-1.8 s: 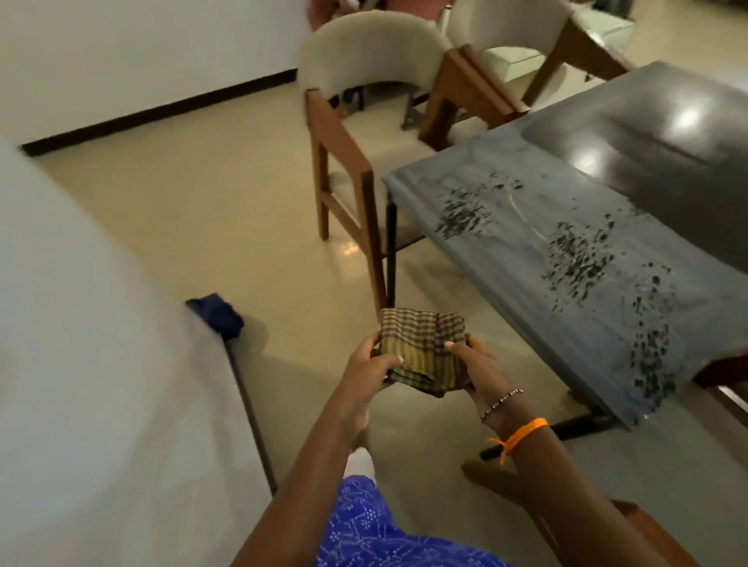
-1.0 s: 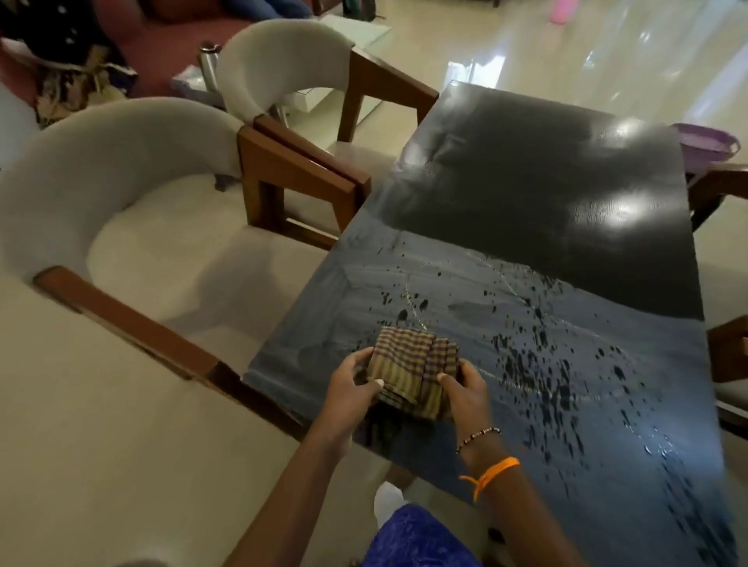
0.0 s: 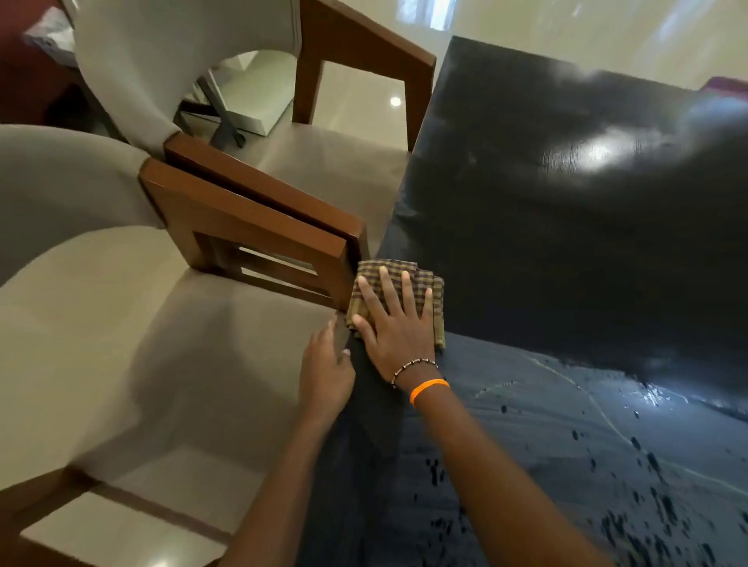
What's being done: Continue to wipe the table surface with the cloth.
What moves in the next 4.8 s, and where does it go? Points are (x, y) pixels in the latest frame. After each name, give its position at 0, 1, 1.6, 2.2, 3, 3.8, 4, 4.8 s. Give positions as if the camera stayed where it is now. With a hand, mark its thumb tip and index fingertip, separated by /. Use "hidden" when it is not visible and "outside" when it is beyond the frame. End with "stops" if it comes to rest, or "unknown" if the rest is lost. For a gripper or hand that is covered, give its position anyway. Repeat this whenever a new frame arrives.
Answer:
folded brown checkered cloth: (397, 302) (417, 228) (570, 316) outside outside (544, 359) (447, 331) (369, 339)
left hand: (347, 346)/(332, 313) (365, 321)/(374, 298) (538, 422)/(538, 379) (642, 476)/(622, 396) (638, 476)/(624, 395) (480, 438)/(442, 364) (406, 435)/(360, 370) (341, 444)/(294, 381)
right hand: (357, 317)/(362, 276) (380, 242)/(383, 209) (536, 333)/(537, 293) outside outside (495, 367)/(526, 323) (402, 348)/(426, 301) (326, 372)/(337, 317)

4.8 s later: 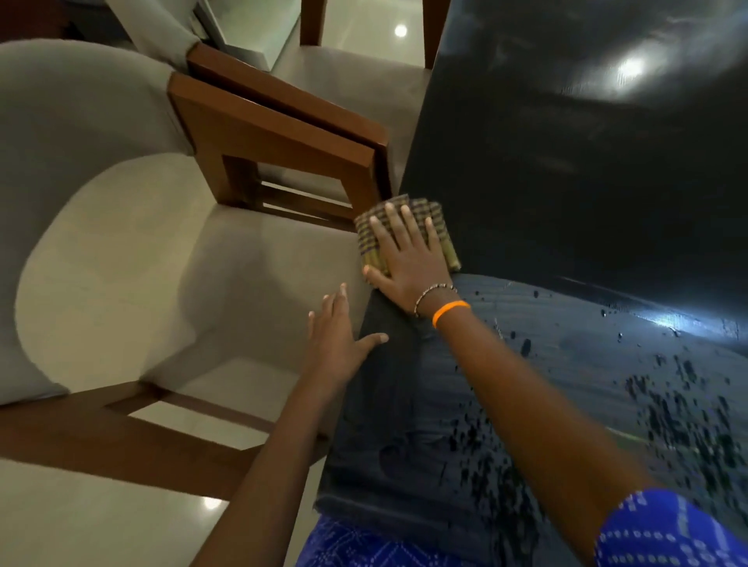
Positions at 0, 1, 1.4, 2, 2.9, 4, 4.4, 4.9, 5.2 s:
folded brown checkered cloth: (406, 238) (526, 288) (415, 309) (597, 345) (599, 354) outside outside outside outside
left hand: (386, 330)/(338, 280) (410, 342)/(365, 279) (342, 352)/(339, 302) (347, 345)/(356, 319) (442, 380)/(439, 343) (642, 417)/(644, 367) (635, 410)/(637, 364) (689, 450)/(692, 398) (704, 474)/(705, 415)
right hand: (367, 270)/(373, 220) (487, 295)/(514, 253) (386, 344)/(386, 291) (541, 345)/(569, 304) (555, 376)/(556, 329) outside (722, 363)/outside outside outside

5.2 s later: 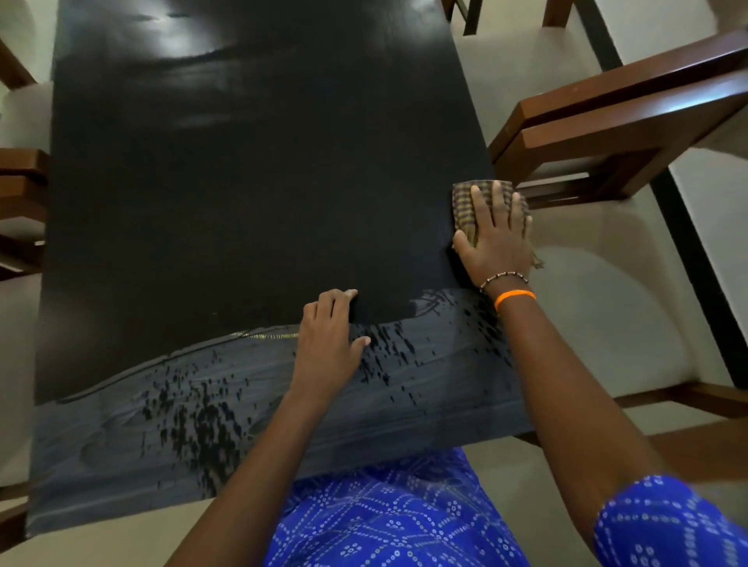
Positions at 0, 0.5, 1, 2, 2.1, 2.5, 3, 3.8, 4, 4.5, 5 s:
folded brown checkered cloth: (491, 220) (478, 303) (219, 316) (68, 374) (95, 361) (348, 318) (140, 383) (251, 389) (158, 431) (104, 478) (195, 472)
left hand: (369, 336)/(351, 288) (338, 346)/(336, 300) (95, 418)/(97, 374) (42, 459)/(35, 425) (49, 457)/(37, 426) (76, 452)/(26, 430) (16, 476)/(34, 441) (25, 510)/(42, 489) (25, 510)/(35, 494) (53, 526)/(67, 519) (91, 521)/(112, 520)
right hand: (458, 237)/(476, 192) (434, 311)/(458, 265) (181, 343)/(187, 289) (46, 428)/(24, 379) (74, 412)/(54, 360) (310, 333)/(332, 280) (103, 418)/(103, 360) (213, 411)/(234, 349) (121, 469)/(126, 404) (111, 531)/(70, 498) (172, 520)/(161, 465)

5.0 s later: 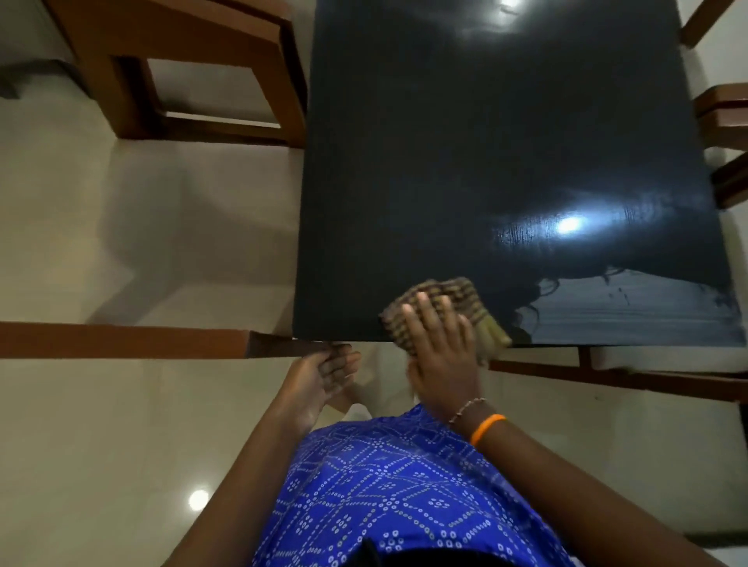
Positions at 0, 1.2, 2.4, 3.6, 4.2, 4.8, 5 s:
folded brown checkered cloth: (444, 317) (628, 308) (595, 245) (707, 227) (728, 327) (522, 316) (408, 308)
left hand: (330, 347)/(353, 348) (505, 365)/(512, 351) (504, 330)/(520, 334) (611, 334)/(614, 316) (606, 337)/(611, 324) (451, 354)/(454, 355) (342, 381)/(355, 380)
right hand: (413, 356)/(406, 308) (584, 321)/(597, 275) (551, 247)/(573, 210) (676, 227)/(698, 196) (696, 328)/(708, 302) (487, 351)/(496, 296) (390, 343)/(373, 296)

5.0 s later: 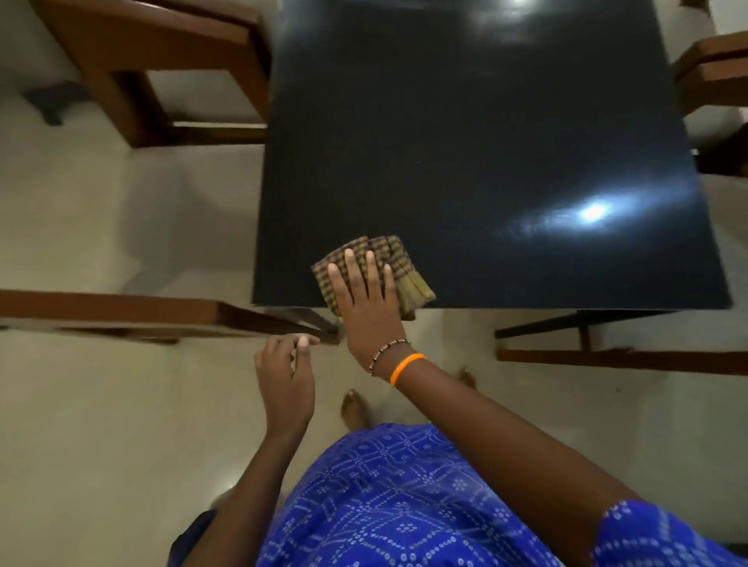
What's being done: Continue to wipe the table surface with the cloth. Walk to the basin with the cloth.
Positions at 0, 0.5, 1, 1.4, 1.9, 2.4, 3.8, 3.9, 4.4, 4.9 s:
folded brown checkered cloth: (372, 276) (310, 273) (483, 278) (659, 289) outside (525, 311) (361, 287) (414, 289) (686, 295) outside
left hand: (302, 340)/(315, 341) (284, 352)/(301, 348) (425, 325)/(439, 322) (532, 318)/(543, 322) (558, 328)/(574, 336) (380, 338)/(396, 339) (336, 351)/(356, 344) (364, 347)/(383, 339) (579, 327)/(586, 329) outside
right hand: (354, 309)/(338, 264) (297, 311)/(270, 272) (472, 307)/(449, 285) (649, 305)/(620, 277) (734, 329)/outside (501, 312)/(548, 308) (375, 338)/(360, 290) (426, 327)/(414, 287) (693, 323)/(700, 284) outside

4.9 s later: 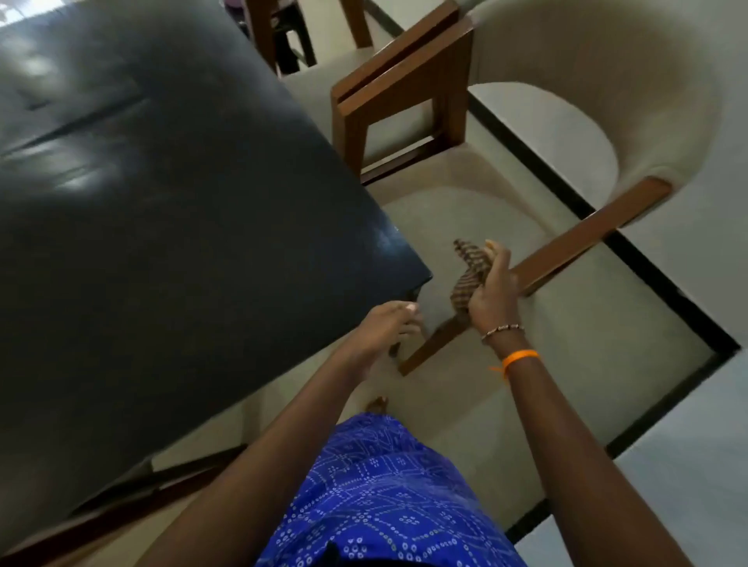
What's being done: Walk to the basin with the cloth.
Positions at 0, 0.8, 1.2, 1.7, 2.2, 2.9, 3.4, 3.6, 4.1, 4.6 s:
folded brown checkered cloth: (471, 276) (649, 247) outside outside outside outside outside outside outside outside
left hand: (413, 306)/(423, 306) (661, 226)/(669, 224) outside outside outside outside outside outside outside outside
right hand: (485, 288)/(489, 241) (683, 246)/(665, 239) outside outside outside outside outside outside outside outside

